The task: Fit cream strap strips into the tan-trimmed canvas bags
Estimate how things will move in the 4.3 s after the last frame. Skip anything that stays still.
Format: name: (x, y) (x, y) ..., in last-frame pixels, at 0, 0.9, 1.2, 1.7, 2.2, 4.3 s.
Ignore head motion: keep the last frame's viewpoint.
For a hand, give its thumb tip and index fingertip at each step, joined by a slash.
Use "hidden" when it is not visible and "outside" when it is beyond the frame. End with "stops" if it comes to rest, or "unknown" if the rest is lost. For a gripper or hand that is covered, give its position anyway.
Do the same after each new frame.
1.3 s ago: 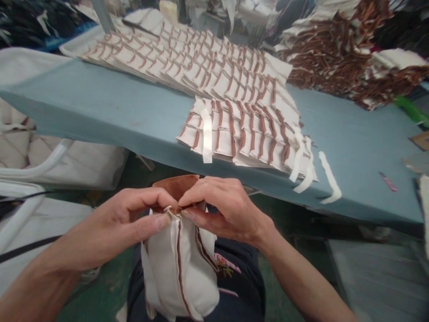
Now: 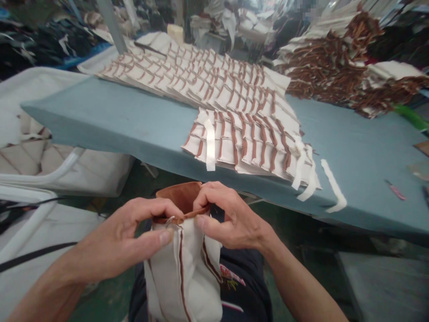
tan-trimmed canvas bag: (184, 259) (168, 253) (170, 253) (164, 243) (176, 224) hidden
left hand: (177, 228)/(176, 234) (168, 221)/(173, 230) (164, 219)/(169, 224) (159, 213)/(153, 225) (187, 237)/(166, 235) (99, 173)/(94, 171)
right hand: (200, 219)/(203, 222) (189, 215)/(193, 220) (186, 217)/(196, 223) (192, 215)/(201, 215) (190, 223)/(193, 230) (190, 214)/(196, 218)

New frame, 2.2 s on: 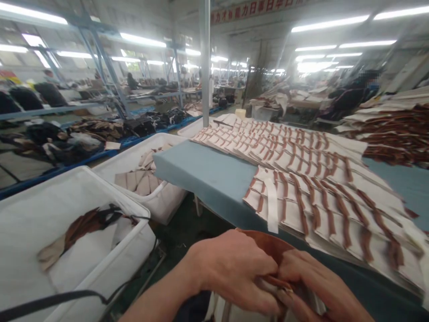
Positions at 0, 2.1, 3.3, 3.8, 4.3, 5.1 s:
tan-trimmed canvas bag: hidden hidden (260, 188) (253, 212) (238, 266) (300, 294)
left hand: (271, 304)/(253, 291) (185, 203)/(181, 201) (256, 191)/(252, 190) unknown
right hand: (279, 288)/(282, 299) (253, 275)/(255, 284) (277, 211)/(273, 221) (275, 207)/(270, 215) (269, 294)/(281, 257) outside

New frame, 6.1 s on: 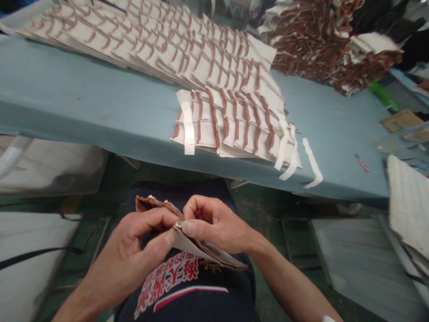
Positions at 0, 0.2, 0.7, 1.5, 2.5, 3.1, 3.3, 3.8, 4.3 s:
tan-trimmed canvas bag: (188, 237) (182, 231) (173, 219) (158, 237) (162, 202) (171, 191) (173, 187) (178, 186) (177, 190)
left hand: (177, 228)/(181, 246) (177, 223)/(183, 242) (178, 219)/(180, 237) (160, 224)/(160, 248) (170, 183)/(175, 202) (167, 160)/(164, 171) (173, 153)/(171, 156) (182, 152)/(186, 150) (183, 153)/(186, 144)
right hand: (169, 236)/(189, 227) (170, 226)/(189, 224) (179, 224)/(184, 222) (166, 237)/(176, 244) (168, 206)/(180, 214) (189, 148)/(191, 152) (191, 145)/(192, 152) (192, 134)/(195, 144) (189, 115)/(193, 122)

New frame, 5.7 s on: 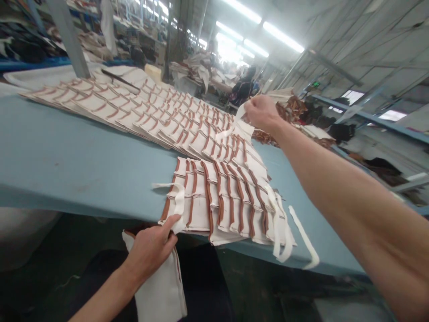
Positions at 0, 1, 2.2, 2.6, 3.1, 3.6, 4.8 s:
tan-trimmed canvas bag: (160, 282) outside outside outside outside outside outside
cream strap strip: (236, 123) outside outside outside outside outside outside
left hand: (168, 232)/(177, 217) outside/(213, 292) outside outside outside outside outside
right hand: (248, 102)/(244, 116) outside outside outside outside outside outside

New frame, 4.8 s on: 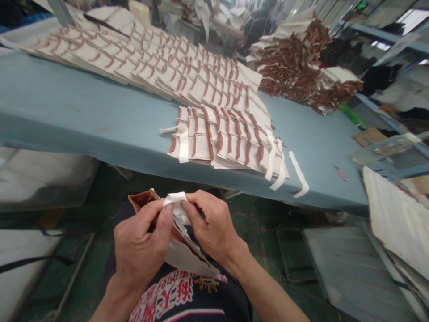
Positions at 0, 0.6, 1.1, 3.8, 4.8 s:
tan-trimmed canvas bag: (176, 241) (170, 236) (160, 208) hidden (156, 231)
cream strap strip: (176, 206) (179, 213) (192, 254) (132, 144) (169, 211)
cream strap strip: hidden hidden (165, 191) (120, 130) (120, 130)
left hand: (166, 206)/(174, 203) (159, 203)/(167, 200) (156, 192)/(160, 194) unknown
right hand: (182, 201)/(176, 209) (192, 212)/(192, 230) (193, 264)/(211, 286) (127, 127)/(126, 140) (171, 217)/(178, 223)

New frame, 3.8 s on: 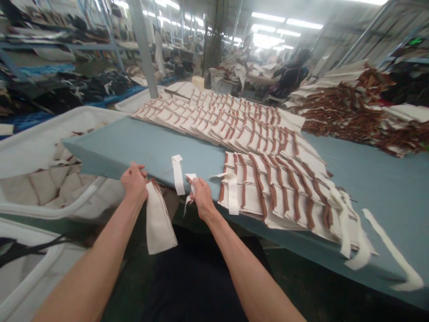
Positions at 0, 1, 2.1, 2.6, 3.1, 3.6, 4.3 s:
cream strap strip: (190, 188) (243, 298) (240, 254) (284, 260) (322, 306) outside outside
right hand: (189, 173)/(186, 184) (251, 316)/(252, 319) (245, 262)/(237, 266) (288, 259)/(283, 268) (321, 285)/(314, 306) outside (263, 319)/outside

